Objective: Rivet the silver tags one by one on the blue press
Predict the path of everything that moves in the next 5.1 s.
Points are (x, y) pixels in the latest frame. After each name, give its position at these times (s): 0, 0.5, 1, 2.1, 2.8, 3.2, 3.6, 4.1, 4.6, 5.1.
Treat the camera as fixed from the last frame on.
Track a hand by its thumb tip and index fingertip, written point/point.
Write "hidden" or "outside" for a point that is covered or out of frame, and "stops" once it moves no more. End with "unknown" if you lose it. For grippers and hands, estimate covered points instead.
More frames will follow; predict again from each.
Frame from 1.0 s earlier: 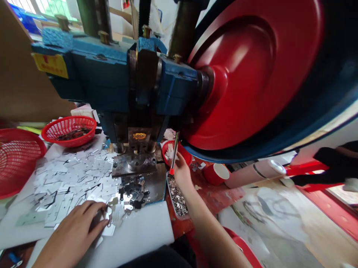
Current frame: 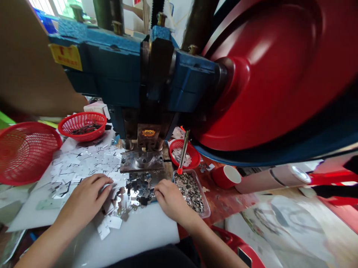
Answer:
silver metal tag: hidden hidden (130, 173) (144, 153) stops
left hand: (113, 186)/(115, 183) (116, 185)/(117, 185) (128, 175)/(130, 165) (141, 153)/(142, 153) (136, 152)/(138, 148) (136, 188)/(134, 182) (135, 184)/(135, 184) (132, 170)/(133, 167) (134, 154)/(133, 153) (140, 151)/(141, 151)
right hand: (157, 191)/(154, 193) (147, 154)/(145, 153) (147, 161)/(142, 160) (148, 154)/(146, 153) (152, 154)/(150, 149) (161, 169)/(157, 168) (164, 168)/(159, 164) (151, 158)/(149, 159) (145, 153)/(142, 151) (151, 158)/(144, 154)

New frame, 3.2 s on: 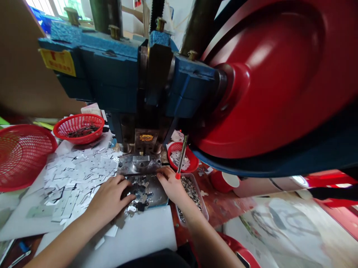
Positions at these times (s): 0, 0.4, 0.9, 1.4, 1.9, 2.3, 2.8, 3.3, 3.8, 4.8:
silver metal tag: (141, 159) (141, 159) (141, 159) (141, 159) (142, 158) (141, 159) (171, 163) (173, 161) (175, 160) hidden
left hand: (133, 194)/(131, 187) (132, 189)/(132, 189) (129, 175)/(130, 171) (131, 158)/(131, 157) (138, 155)/(138, 155) (137, 156)/(137, 154) (120, 158)/(120, 155) (102, 205)/(105, 197) (114, 192)/(116, 188) (123, 192)/(125, 187)
right hand: (159, 174)/(155, 173) (162, 172)/(157, 168) (149, 162)/(146, 164) (143, 157)/(140, 155) (149, 162)/(142, 158) (147, 163)/(142, 160) (177, 163)/(166, 161) unknown

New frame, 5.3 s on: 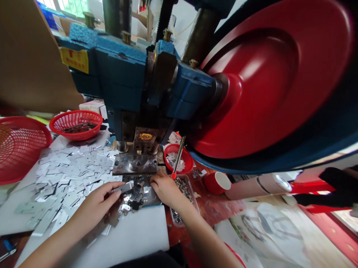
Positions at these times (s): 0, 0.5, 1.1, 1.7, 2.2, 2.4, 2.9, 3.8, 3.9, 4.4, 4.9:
silver metal tag: (124, 188) (125, 175) (132, 169) (130, 170) (128, 170) (131, 168) (139, 156) stops
left hand: (122, 191)/(123, 185) (123, 178)/(125, 171) (130, 166)/(132, 164) (127, 170)/(130, 169) (127, 169)/(129, 168) (127, 165)/(130, 163) (136, 155)/(138, 153) (132, 185)/(132, 183) (131, 184)/(132, 184) (128, 180)/(131, 178) (126, 176)/(128, 174)
right hand: (153, 182)/(150, 184) (144, 159)/(138, 156) (145, 158)/(137, 155) (141, 161)/(140, 161) (142, 157)/(140, 156) (141, 158)/(137, 157) (144, 156)/(142, 151) (159, 175)/(154, 173) (159, 175)/(154, 171) (155, 171)/(153, 170) (146, 159)/(143, 160)

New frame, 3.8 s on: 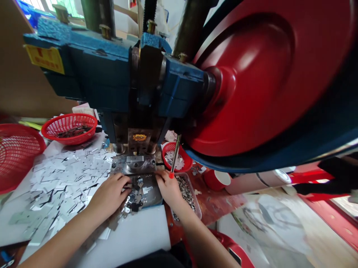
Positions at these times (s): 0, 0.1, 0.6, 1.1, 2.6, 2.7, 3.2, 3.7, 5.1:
silver metal tag: (135, 159) (135, 159) (135, 159) (135, 159) (135, 158) (135, 157) (164, 165) hidden hidden
left hand: (130, 186)/(131, 185) (130, 186)/(131, 186) (126, 182)/(129, 179) (123, 178)/(126, 176) (131, 155)/(133, 154) (131, 155)/(134, 153) (102, 166)/(104, 161) unknown
right hand: (158, 175)/(152, 173) (157, 174)/(153, 171) (154, 171)/(152, 170) (143, 160)/(141, 161) (140, 163)/(136, 161) (140, 162)/(136, 161) (176, 169)/(164, 165) (143, 157)/(144, 153) (146, 201)/(145, 202)

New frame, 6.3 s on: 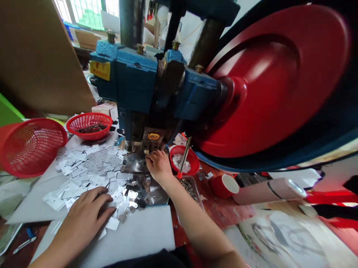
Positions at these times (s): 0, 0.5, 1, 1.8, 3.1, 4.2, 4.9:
silver metal tag: hidden (118, 188) (136, 179) (146, 158) (145, 157) (146, 156) (174, 166)
left hand: (113, 205)/(111, 199) (119, 180)/(119, 177) (134, 179)/(136, 166) (144, 154)/(148, 152) (135, 181)/(139, 180) (141, 154)/(142, 154) (122, 156)/(123, 154)
right hand: (149, 159)/(146, 159) (149, 164)/(145, 159) (141, 176)/(139, 165) (149, 156)/(149, 151) (155, 166)/(153, 168) (154, 161)/(147, 156) (186, 169)/(171, 165)

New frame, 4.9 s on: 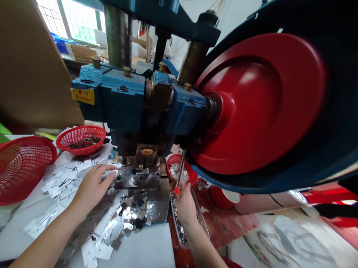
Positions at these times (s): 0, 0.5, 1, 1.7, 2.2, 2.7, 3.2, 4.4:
silver metal tag: (171, 179) (164, 173) (171, 169) hidden hidden hidden hidden hidden
silver metal tag: hidden hidden (113, 211) (122, 204) (121, 200) (121, 209) (130, 201) (144, 170)
left hand: (115, 171)/(116, 169) (103, 221)/(104, 207) (111, 215)/(106, 217) (119, 207)/(123, 198) (123, 200)/(123, 192) (123, 203)/(123, 194) (126, 196)/(127, 192) (139, 168)/(141, 168)
right hand: (183, 182)/(168, 178) (167, 174)/(160, 170) (179, 175)/(176, 172) (149, 189)/(148, 191) (154, 199)/(152, 201) (154, 196)/(152, 197) (147, 174)/(145, 176) (155, 171)/(152, 168)

